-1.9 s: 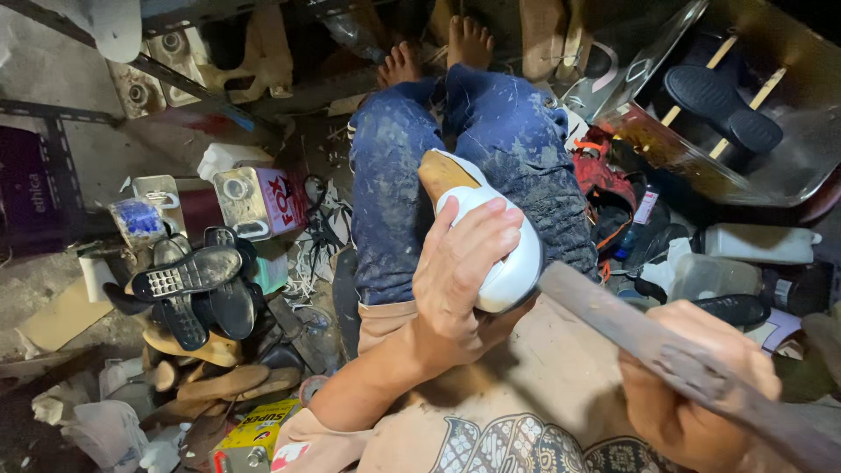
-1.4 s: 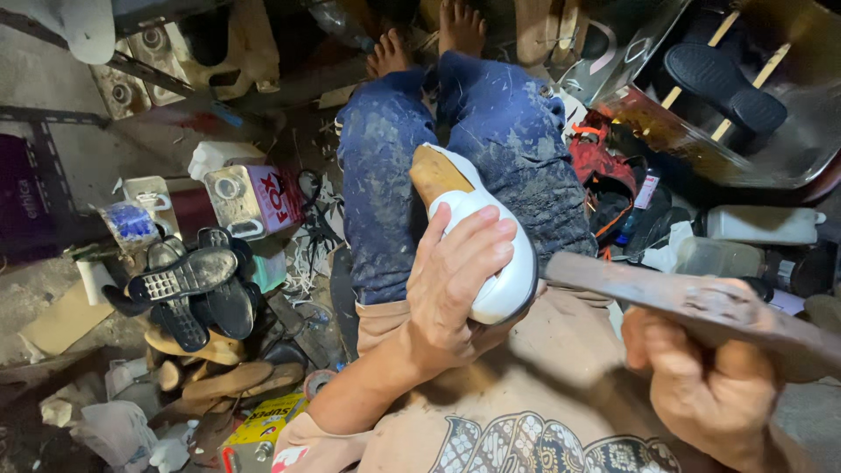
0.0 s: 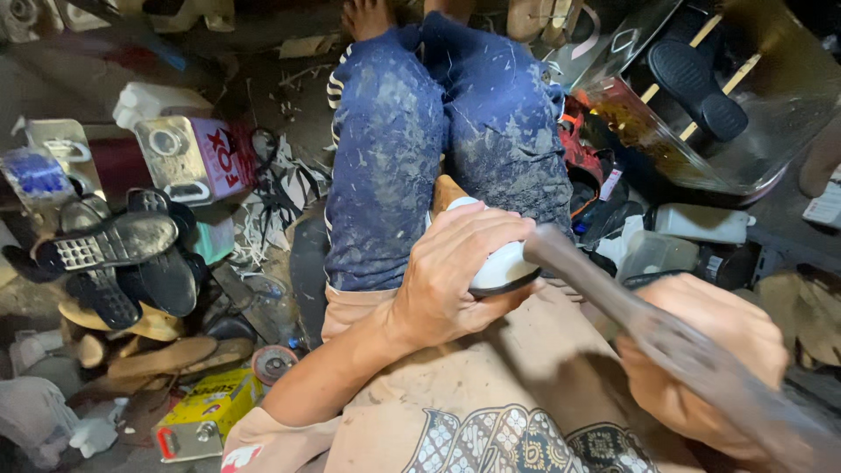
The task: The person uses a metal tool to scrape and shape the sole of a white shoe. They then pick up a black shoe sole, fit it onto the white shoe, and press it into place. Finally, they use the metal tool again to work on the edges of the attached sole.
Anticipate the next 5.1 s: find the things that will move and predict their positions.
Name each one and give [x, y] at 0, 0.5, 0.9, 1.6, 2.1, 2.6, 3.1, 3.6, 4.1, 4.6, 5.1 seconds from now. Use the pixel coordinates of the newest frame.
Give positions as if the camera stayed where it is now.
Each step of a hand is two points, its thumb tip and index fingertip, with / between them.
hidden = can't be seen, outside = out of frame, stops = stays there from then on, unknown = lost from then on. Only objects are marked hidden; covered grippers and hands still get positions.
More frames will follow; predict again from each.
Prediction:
white shoe with black sole on a wooden last: [484, 243] [478, 237] [478, 239] [471, 241] [471, 240] [478, 239] [491, 208] [489, 204] [488, 207] stops
metal cobbler's hammer: [677, 348] [617, 334] [629, 346] [636, 299] [624, 277] [630, 268] [705, 289] [630, 277] [578, 303] [623, 300] [653, 299]
left hand: [537, 288]/[528, 235] [524, 274]/[522, 226] [522, 280]/[517, 230] [514, 289]/[505, 235] [508, 290]/[500, 237] [519, 289]/[509, 238] [553, 254]/[567, 191] [546, 242]/[563, 185] [532, 235]/[560, 189] [539, 262]/[562, 202] [540, 262]/[563, 211]
right hand: [637, 333]/[616, 345] [584, 332]/[598, 304] [603, 333]/[604, 341] [595, 304]/[610, 298] [581, 291]/[575, 307] [596, 288]/[581, 292] [661, 289]/[664, 274] [630, 284]/[629, 262] [576, 303]/[599, 272] [636, 279]/[632, 264] [651, 277]/[648, 263]

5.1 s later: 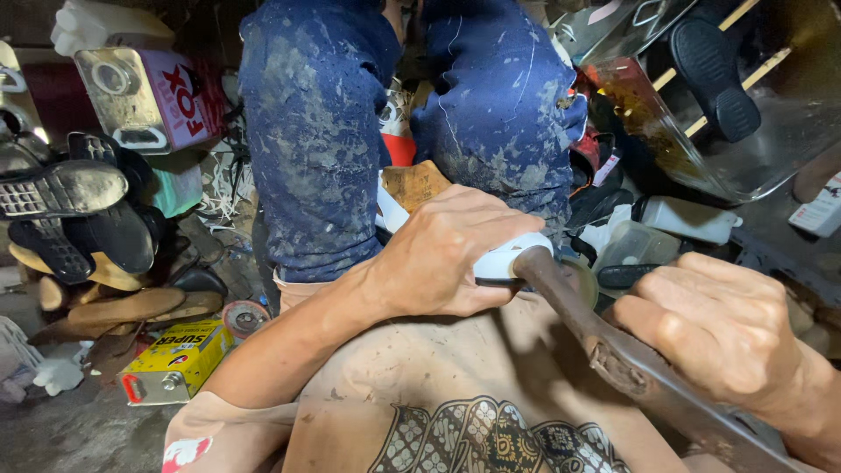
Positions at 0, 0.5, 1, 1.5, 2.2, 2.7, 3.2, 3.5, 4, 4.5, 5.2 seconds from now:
white shoe with black sole on a wooden last: [463, 226] [467, 232] [472, 235] [485, 252] [449, 245] [449, 246] [452, 251] [455, 252] [458, 252] [478, 264] [474, 233]
metal cobbler's hammer: [620, 364] [655, 346] [664, 324] [649, 267] [595, 347] [600, 356] [624, 349] [641, 337] [636, 316] [620, 277] [693, 318]
left hand: [510, 286]/[542, 237] [520, 281]/[542, 238] [519, 282]/[537, 235] [524, 297]/[536, 241] [515, 286]/[516, 250] [510, 291]/[515, 250] [511, 294]/[510, 253] [509, 299]/[508, 248] [506, 296]/[505, 244] [529, 311]/[530, 256] [545, 278]/[550, 234]
right hand: [622, 341]/[623, 318] [632, 328]/[636, 309] [617, 291]/[631, 310] [623, 268]/[631, 252] [586, 350]/[593, 323] [599, 361]/[598, 322] [615, 347]/[610, 318] [603, 309]/[641, 335] [591, 309]/[606, 292] [592, 279]/[599, 259] [637, 304]/[655, 307]

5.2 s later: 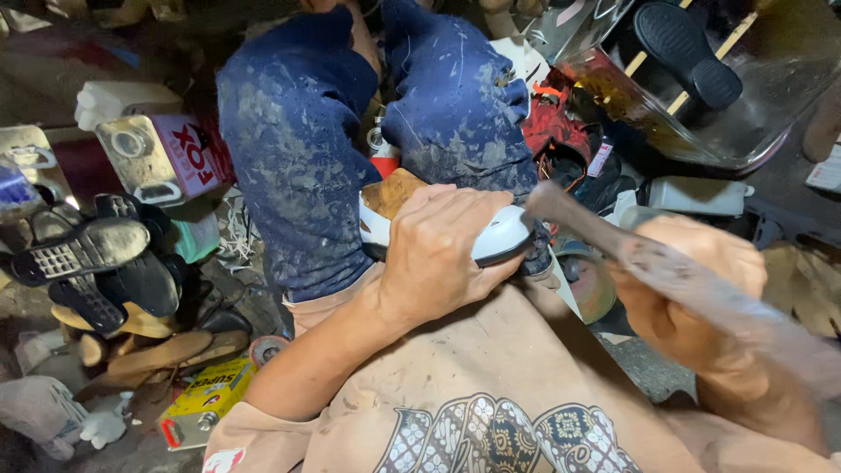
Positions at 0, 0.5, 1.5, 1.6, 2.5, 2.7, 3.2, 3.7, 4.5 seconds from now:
white shoe with black sole on a wooden last: [447, 221] [445, 218] [401, 261] [397, 262] [388, 262] [380, 260] [362, 252] [364, 254] [347, 250]
metal cobbler's hammer: [664, 267] [660, 251] [546, 324] [544, 323] [552, 331] [549, 322] [545, 290] [457, 299] [461, 308]
left hand: [520, 253]/[515, 210] [523, 248]/[511, 211] [459, 313]/[445, 250] [453, 313]/[440, 249] [435, 323]/[425, 261] [420, 320]/[409, 256] [388, 317]/[384, 256] [390, 319]/[389, 253] [361, 309]/[366, 254]
right hand: [608, 263]/[629, 264] [612, 258]/[626, 250] [546, 347]/[528, 304] [530, 328]/[523, 301] [535, 337]/[530, 314] [515, 319]/[533, 310] [510, 302]/[522, 289] [464, 311]/[453, 289] [460, 324]/[452, 298]

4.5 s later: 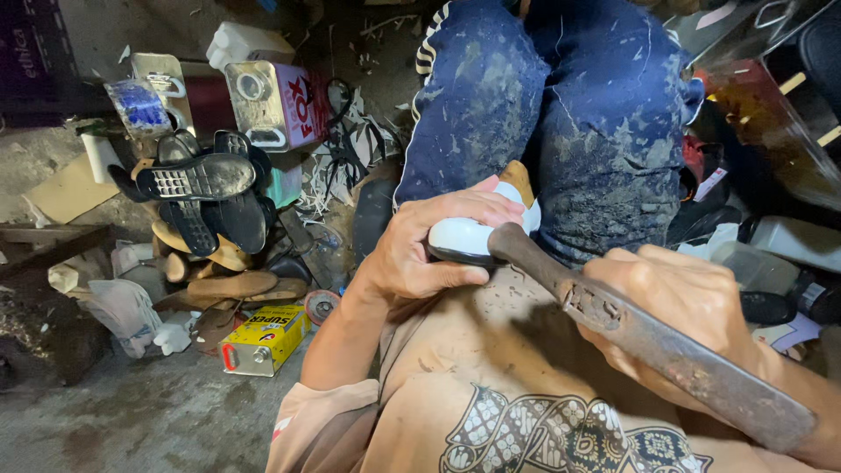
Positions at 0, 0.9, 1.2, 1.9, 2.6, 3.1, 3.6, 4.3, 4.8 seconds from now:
white shoe with black sole on a wooden last: [486, 223] [480, 230] [440, 253] [514, 265] [572, 219] [558, 249] [530, 293] [486, 361] [417, 245]
metal cobbler's hammer: [598, 307] [588, 282] [661, 242] [699, 218] [839, 308] [747, 235] [624, 236] [632, 252] [605, 265]
left hand: [490, 285]/[504, 232] [439, 286]/[456, 232] [366, 319]/[376, 262] [556, 338]/[553, 259] [631, 269]/[643, 208] [586, 328]/[618, 272] [558, 363]/[518, 262] [462, 443]/[487, 330] [359, 293]/[437, 179]
right hand: [598, 324]/[586, 295] [567, 288]/[569, 275] [639, 269]/[638, 305] [666, 240]/[657, 274] [767, 309]/[792, 298] [696, 265]/[685, 320] [602, 278]/[629, 284] [689, 281]/[685, 254] [545, 355]/[536, 273]

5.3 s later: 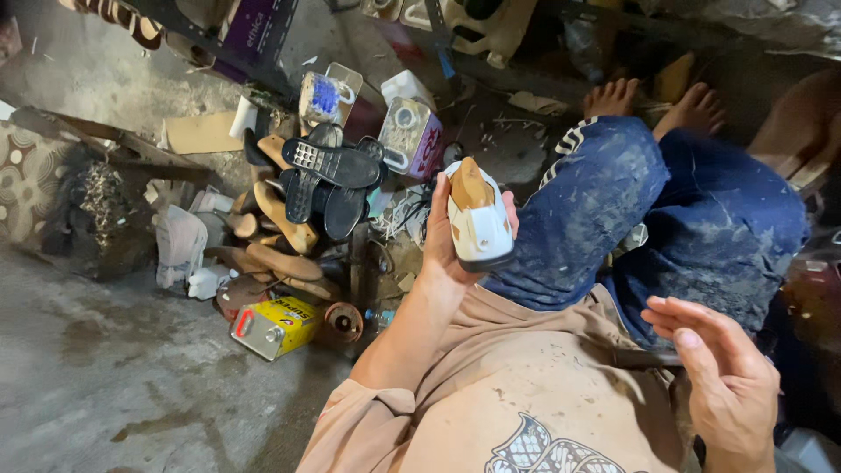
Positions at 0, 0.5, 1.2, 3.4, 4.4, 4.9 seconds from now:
white shoe with black sole on a wooden last: [476, 214] [473, 215] [462, 219] [702, 446] [706, 316] [658, 332]
left hand: [443, 179]/[481, 190] [440, 180]/[487, 188] [423, 186]/[531, 192] [622, 378]/[677, 419] [614, 269]/[711, 211] [620, 261]/[717, 260]
right hand: [683, 334]/[668, 309] [665, 329]/[648, 307] [657, 326]/[643, 305] outside [657, 375]/[715, 360] [637, 394]/[714, 346]

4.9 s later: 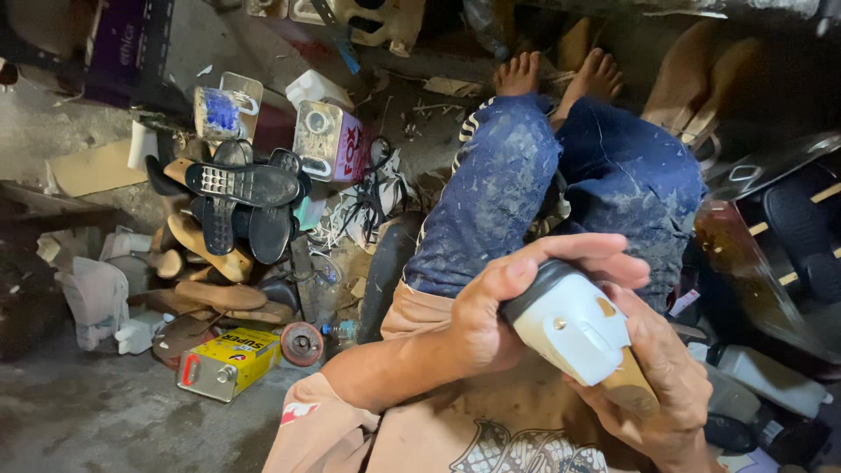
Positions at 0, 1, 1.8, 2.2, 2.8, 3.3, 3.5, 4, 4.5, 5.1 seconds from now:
white shoe with black sole on a wooden last: [578, 328] [641, 372] [569, 380] [561, 371] [513, 293] [393, 250] [383, 226] [373, 219] [373, 216] [390, 224]
left hand: [527, 272]/[619, 252] [528, 340]/[620, 313] [611, 299]/[672, 290] [603, 288]/[656, 292] [477, 311]/[564, 272] [322, 212]/[432, 159] [330, 214]/[396, 174] [324, 208]/[378, 167] [324, 207]/[378, 171] [363, 245]/[379, 187]
right hand: [573, 383]/[631, 330] outside/[577, 440] [535, 459]/[506, 441] [541, 455]/[500, 440] [691, 337]/[724, 293] [660, 319]/[673, 283] [641, 312]/[649, 279] [625, 309]/[631, 268] [621, 306]/[625, 263] [608, 321]/[595, 283]

